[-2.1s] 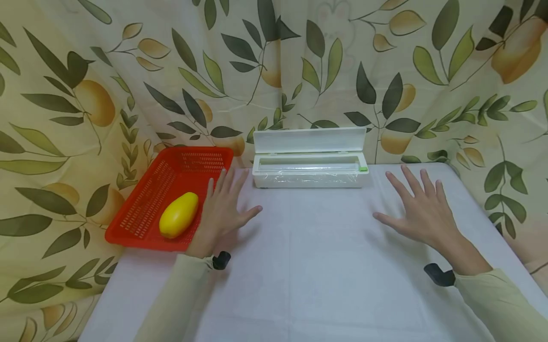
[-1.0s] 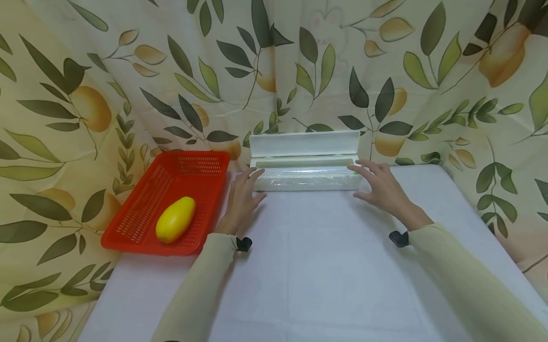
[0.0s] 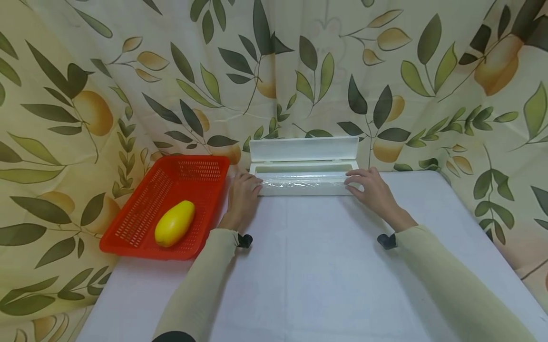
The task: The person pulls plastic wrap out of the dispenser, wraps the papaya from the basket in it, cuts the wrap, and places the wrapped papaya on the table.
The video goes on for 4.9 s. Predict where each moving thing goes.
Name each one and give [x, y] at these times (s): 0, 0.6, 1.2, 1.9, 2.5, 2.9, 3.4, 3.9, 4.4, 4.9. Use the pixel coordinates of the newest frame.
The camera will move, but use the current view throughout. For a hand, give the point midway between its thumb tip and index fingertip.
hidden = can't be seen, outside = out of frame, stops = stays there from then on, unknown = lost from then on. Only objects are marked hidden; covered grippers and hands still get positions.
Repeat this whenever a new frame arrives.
clear plastic wrap sheet: [304, 184] [304, 178] [305, 173] [306, 171] [307, 168] [307, 166] [307, 163] [308, 161] [307, 159] [308, 156]
left hand: [272, 183] [271, 179] [270, 169] [269, 162] [269, 158] [269, 156] [268, 153] [268, 150] [266, 146] [267, 142]
right hand: [357, 186] [359, 182] [359, 170] [361, 164] [363, 160] [365, 157] [366, 153] [368, 149] [370, 143] [372, 137]

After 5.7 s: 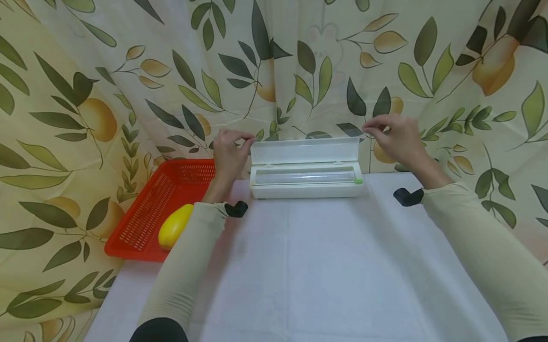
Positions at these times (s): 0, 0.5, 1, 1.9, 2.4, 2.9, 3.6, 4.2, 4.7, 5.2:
clear plastic wrap sheet: [307, 153] [307, 151] [307, 149] [308, 145] [309, 143] [309, 140] [310, 139] [313, 146] [315, 158] [315, 195]
left hand: [263, 137] [262, 133] [260, 129] [257, 121] [256, 117] [254, 111] [250, 110] [245, 122] [243, 145] [247, 206]
right hand: [373, 128] [375, 122] [378, 118] [383, 109] [387, 105] [392, 97] [401, 98] [414, 112] [424, 139] [422, 205]

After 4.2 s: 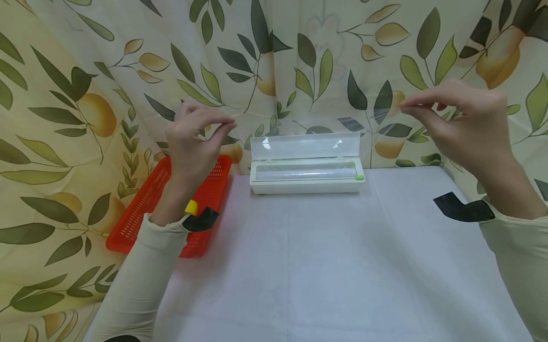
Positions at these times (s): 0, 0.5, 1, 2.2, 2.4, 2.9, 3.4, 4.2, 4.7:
clear plastic wrap sheet: [313, 141] [315, 153] [315, 190] [311, 239] stops
left hand: [244, 117] [242, 140] [246, 201] [268, 294] [269, 295] [271, 296] [270, 295] [270, 283] [242, 240]
right hand: [415, 106] [425, 134] [423, 201] [382, 299] [381, 300] [379, 302] [378, 299] [380, 292] [375, 282]

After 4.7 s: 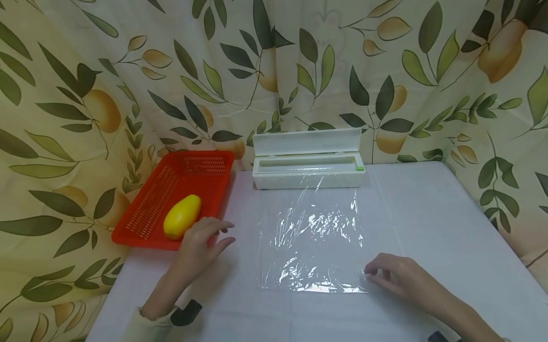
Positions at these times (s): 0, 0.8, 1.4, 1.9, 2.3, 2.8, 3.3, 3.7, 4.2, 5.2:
yellow papaya: [181, 216] [181, 216] [181, 216] [187, 216] [186, 215] [186, 214] [186, 177] [208, 169] [266, 184] [318, 221]
left hand: [244, 234] [206, 187] [197, 191] [196, 207] [197, 212] [195, 210] [192, 180] [213, 172] [271, 187] [324, 221]
right hand: [376, 277] [375, 255] [373, 251] [372, 265] stops

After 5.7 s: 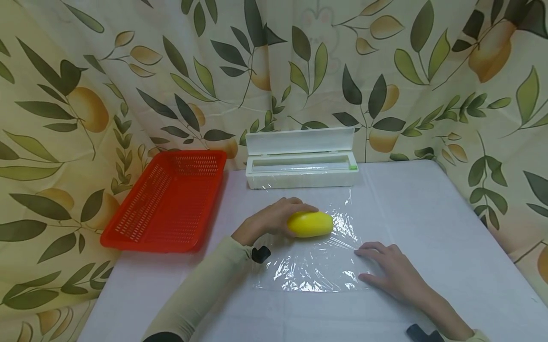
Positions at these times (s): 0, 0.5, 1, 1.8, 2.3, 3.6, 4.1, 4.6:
clear plastic wrap sheet: [307, 240] [307, 240] [307, 240] [307, 240] [307, 240] [307, 232] [307, 225] [307, 216]
left hand: [317, 223] [317, 224] [316, 224] [291, 232] [270, 279] [267, 274] [265, 255] [270, 225]
right hand: [366, 263] [366, 263] [366, 263] [369, 269] [369, 274] [375, 275] [376, 253] [368, 226]

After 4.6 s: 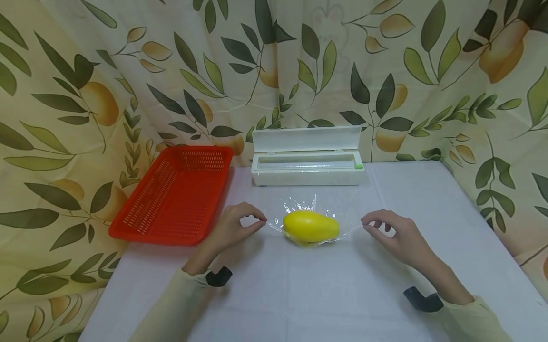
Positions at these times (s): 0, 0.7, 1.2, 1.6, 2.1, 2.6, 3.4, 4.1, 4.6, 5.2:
clear plastic wrap sheet: [312, 214] [311, 206] [311, 206] [311, 207] [311, 203] stops
left hand: [275, 221] [283, 197] [295, 196] [298, 202] [305, 214] [306, 216] [307, 217] [300, 214] [306, 221] [306, 218]
right hand: [373, 225] [361, 205] [351, 204] [347, 211] [339, 222] [338, 222] [340, 223] [344, 217] [343, 226] [340, 221]

